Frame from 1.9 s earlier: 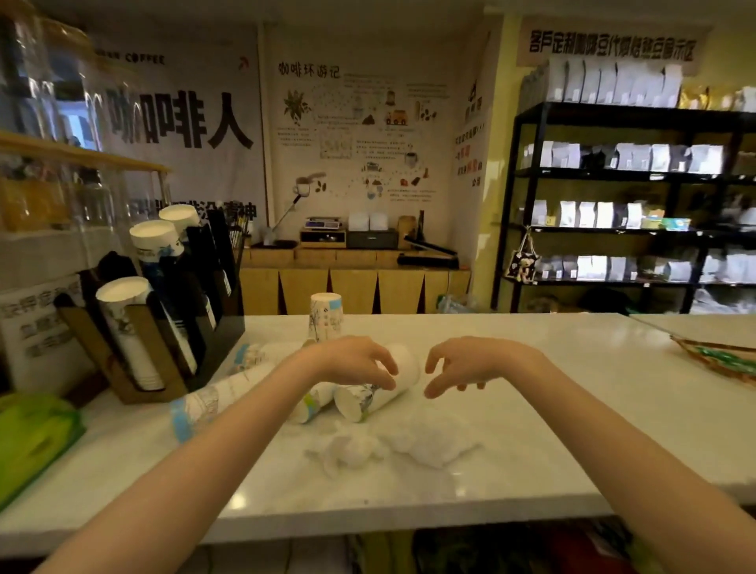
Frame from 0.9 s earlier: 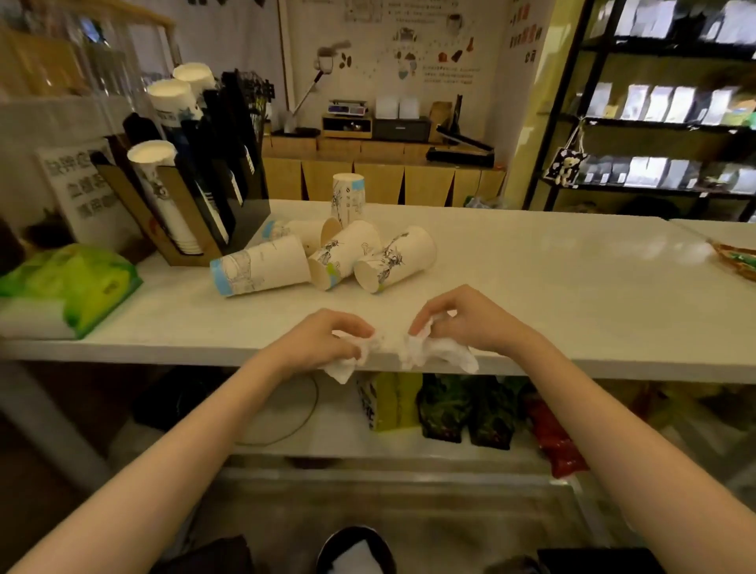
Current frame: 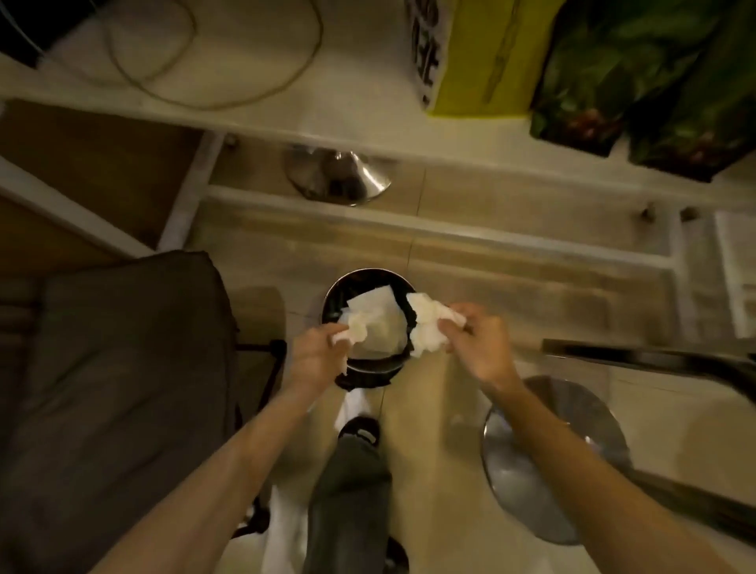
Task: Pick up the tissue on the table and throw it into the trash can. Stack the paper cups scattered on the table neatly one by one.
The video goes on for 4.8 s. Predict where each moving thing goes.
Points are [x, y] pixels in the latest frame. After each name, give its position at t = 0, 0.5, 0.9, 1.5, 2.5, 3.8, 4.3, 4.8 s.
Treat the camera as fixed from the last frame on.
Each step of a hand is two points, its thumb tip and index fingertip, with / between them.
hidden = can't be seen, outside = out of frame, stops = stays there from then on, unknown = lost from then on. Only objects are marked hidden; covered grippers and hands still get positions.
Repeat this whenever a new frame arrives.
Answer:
large crumpled white tissue: [430, 323] [384, 331] [385, 335] [385, 335] hidden hidden hidden hidden
left hand: [350, 334]/[353, 330] [354, 336]/[349, 326] [354, 336]/[347, 307] unknown
right hand: [441, 324]/[437, 315] [392, 334]/[401, 327] [394, 320]/[404, 301] unknown

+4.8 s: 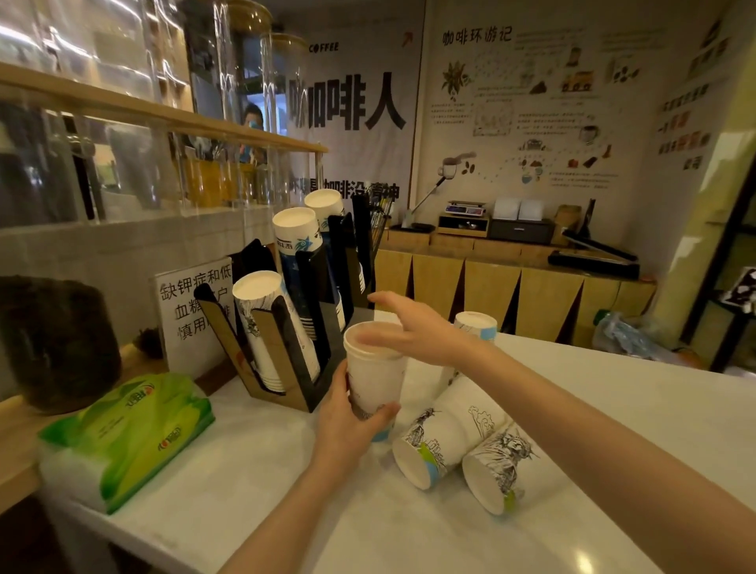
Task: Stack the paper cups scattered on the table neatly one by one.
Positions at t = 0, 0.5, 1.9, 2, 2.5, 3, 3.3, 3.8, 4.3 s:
paper cup with blue band and building sketch: [376, 381] [398, 387] [398, 387] [398, 387] [386, 387] [388, 380] [419, 334] [550, 230] [552, 289]
white paper cup with blue band: [374, 338] [388, 347] [388, 347] [388, 347] hidden hidden hidden hidden hidden
paper cup with green and blue band: [446, 432] [446, 432] [373, 293] [376, 310] [378, 343] hidden hidden hidden hidden
paper cup with Statue of Liberty drawing: [508, 465] [508, 465] [493, 343] [487, 318] [392, 285] [379, 325] hidden hidden hidden
left hand: [400, 403]/[351, 351] [472, 394]/[447, 341] [389, 315]/[346, 246] [390, 333]/[348, 270] [400, 378]/[351, 314] [399, 420]/[365, 362] [393, 378]/[362, 328] [459, 221]/[429, 186] [500, 287]/[478, 243]
right hand: [356, 332]/[365, 292] [522, 362]/[555, 369] [479, 287]/[491, 299] [478, 254]/[489, 254] [379, 268]/[405, 220] [369, 349]/[382, 299] [405, 307]/[417, 266] [477, 307]/[488, 266] [469, 360]/[482, 315]

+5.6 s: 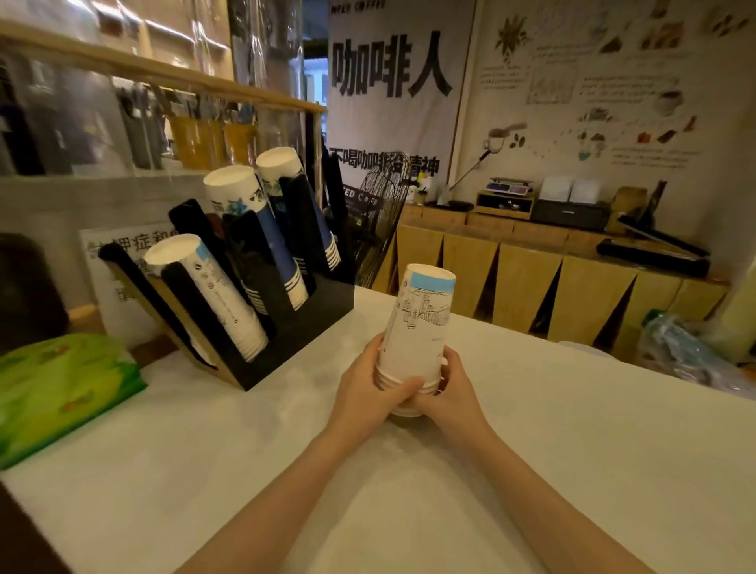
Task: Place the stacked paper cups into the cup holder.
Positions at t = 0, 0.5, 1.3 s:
paper cup with blue band and building sketch: [418, 325] [263, 159] [120, 209]
left hand: [428, 378]/[394, 329] [266, 248]/[232, 169] [170, 258]/[163, 209]
right hand: [388, 392]/[425, 340] [230, 264]/[292, 192] [183, 250]/[187, 234]

